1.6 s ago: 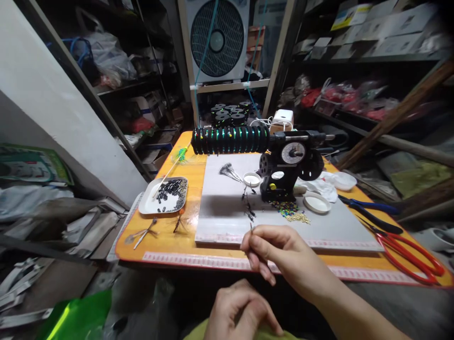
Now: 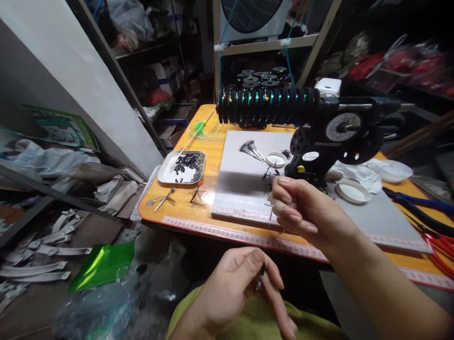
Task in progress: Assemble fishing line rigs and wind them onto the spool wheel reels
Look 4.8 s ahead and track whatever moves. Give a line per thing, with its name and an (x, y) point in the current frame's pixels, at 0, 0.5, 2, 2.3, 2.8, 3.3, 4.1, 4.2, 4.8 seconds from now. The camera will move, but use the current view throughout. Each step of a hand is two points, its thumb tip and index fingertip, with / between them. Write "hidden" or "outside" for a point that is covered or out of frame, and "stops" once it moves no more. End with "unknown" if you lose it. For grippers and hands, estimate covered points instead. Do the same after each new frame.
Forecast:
fishing rig with black sinker: (262, 271) (262, 224) (258, 265) (257, 266) (252, 246) (266, 203) (268, 254) (270, 257) (265, 259)
left hand: (259, 247)/(282, 287) (257, 203)/(278, 205) (255, 244)/(275, 273) (255, 246)/(276, 274) (253, 242)/(262, 244) (267, 196)/(270, 204) (274, 237)/(276, 252) (271, 237)/(277, 253) (265, 240)/(271, 253)
right hand: (275, 179)/(289, 201) (274, 185)/(256, 197) (273, 166)/(286, 194) (275, 165)/(288, 194) (272, 171)/(265, 189) (271, 171)/(259, 186) (275, 160)/(285, 185) (275, 160)/(284, 185) (275, 164)/(280, 186)

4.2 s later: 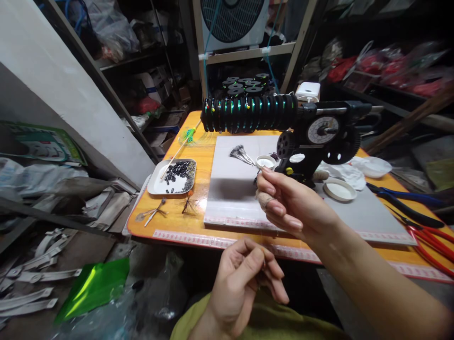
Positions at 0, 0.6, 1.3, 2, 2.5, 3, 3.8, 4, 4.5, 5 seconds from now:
fishing rig with black sinker: (262, 267) (258, 270) (256, 271) (252, 275) (251, 286) (241, 256) (231, 238) (229, 235) stops
fishing rig with black sinker: hidden hidden hidden hidden hidden (261, 201) (267, 199) (277, 217) (279, 272) (273, 242)
left hand: (262, 247)/(270, 262) (257, 249)/(263, 262) (255, 259)/(260, 269) (251, 260)/(259, 272) (248, 262)/(255, 277) (238, 252)/(246, 257) (257, 222)/(260, 197) (280, 220)/(291, 234) (269, 254)/(292, 285) (270, 238)/(275, 218)
right hand: (259, 168)/(270, 192) (260, 172)/(267, 193) (263, 174)/(273, 193) (264, 173)/(273, 192) (264, 174)/(273, 192) (280, 168)/(265, 170) (277, 164)/(274, 189) (283, 169)/(286, 196) (277, 175)/(290, 201) (278, 184)/(265, 201)

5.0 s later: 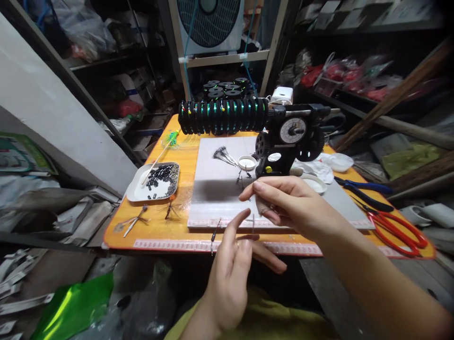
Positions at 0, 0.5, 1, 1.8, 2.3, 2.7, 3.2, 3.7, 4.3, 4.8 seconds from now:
fishing rig with black sinker: (253, 240) (249, 224) (246, 270) (248, 276) (244, 264) (241, 262) (243, 276) (243, 280) (235, 250) (249, 223)
left hand: (248, 236)/(255, 216) (244, 218)/(253, 232) (241, 241)/(254, 257) (240, 256)/(248, 275) (239, 252)/(247, 262) (234, 249)/(244, 260) (236, 278)/(239, 278) (237, 284)/(238, 285) (237, 259)/(238, 238) (253, 223)/(267, 236)
right hand: (252, 183)/(242, 201) (248, 182)/(258, 206) (244, 181)/(260, 206) (250, 179)/(265, 204) (252, 178)/(266, 204) (253, 184)/(252, 204) (238, 254)/(240, 260) (240, 252)/(240, 264) (237, 196)/(233, 205) (252, 176)/(244, 204)

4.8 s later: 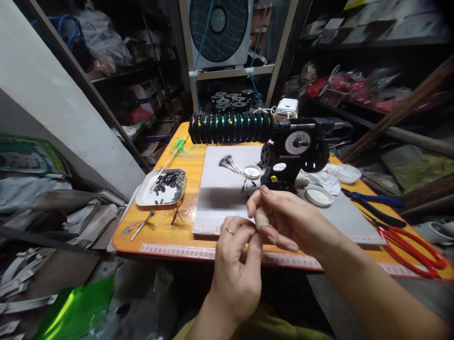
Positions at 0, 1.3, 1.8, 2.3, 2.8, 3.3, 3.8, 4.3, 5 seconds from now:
fishing rig with black sinker: (254, 232) (243, 287) (238, 281) (239, 286) (237, 285) (228, 259) (231, 260) (236, 262) (236, 262)
fishing rig with black sinker: (249, 203) (249, 203) (249, 203) (249, 203) (249, 203) (250, 201) (260, 226) (264, 279) (246, 270)
left hand: (258, 232)/(272, 246) (237, 265)/(258, 269) unknown
right hand: (258, 186)/(249, 213) (247, 255)/(247, 260) (238, 251)/(237, 254) (238, 246)/(238, 255) (238, 245)/(235, 257) (239, 174)/(238, 181) (265, 191)/(269, 216) (259, 194)/(268, 219) (247, 276)/(243, 276)

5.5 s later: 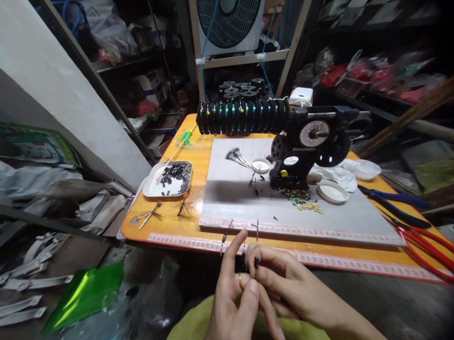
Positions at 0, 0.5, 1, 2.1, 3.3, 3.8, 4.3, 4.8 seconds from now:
fishing rig with black sinker: (256, 263) (266, 264) (259, 253) (260, 268) (262, 263) (254, 257) (248, 266) (254, 271)
left hand: (254, 274)/(236, 232) (260, 227)/(279, 235) (259, 229)/(274, 252) (257, 245)/(281, 273) (256, 238)/(269, 256) (249, 248)/(264, 249) (247, 275)/(244, 247) (249, 282)/(245, 240)
right hand: (253, 269)/(255, 276) (269, 279)/(269, 285) (275, 194)/(251, 205) (263, 191)/(275, 220) (268, 192)/(282, 223) (268, 201)/(266, 224) (252, 248)/(250, 255) (255, 246)/(252, 261)

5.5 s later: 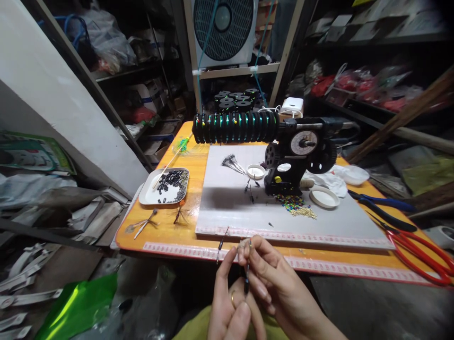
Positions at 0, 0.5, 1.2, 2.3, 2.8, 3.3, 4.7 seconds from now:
fishing rig with black sinker: (246, 286) (244, 284) (246, 284) (246, 286) (248, 284) (255, 294) (252, 287)
left hand: (243, 300)/(230, 245) (240, 298)/(225, 243) (240, 295)/(223, 245) (242, 301)/(221, 247) (243, 299)/(227, 248) (251, 308)/(232, 253) (247, 297)/(221, 254)
right hand: (246, 248)/(244, 260) (246, 244)/(240, 255) (245, 249)/(240, 260) (244, 248)/(239, 257) (248, 234)/(245, 241) (255, 248)/(254, 257) (253, 256)/(247, 265)

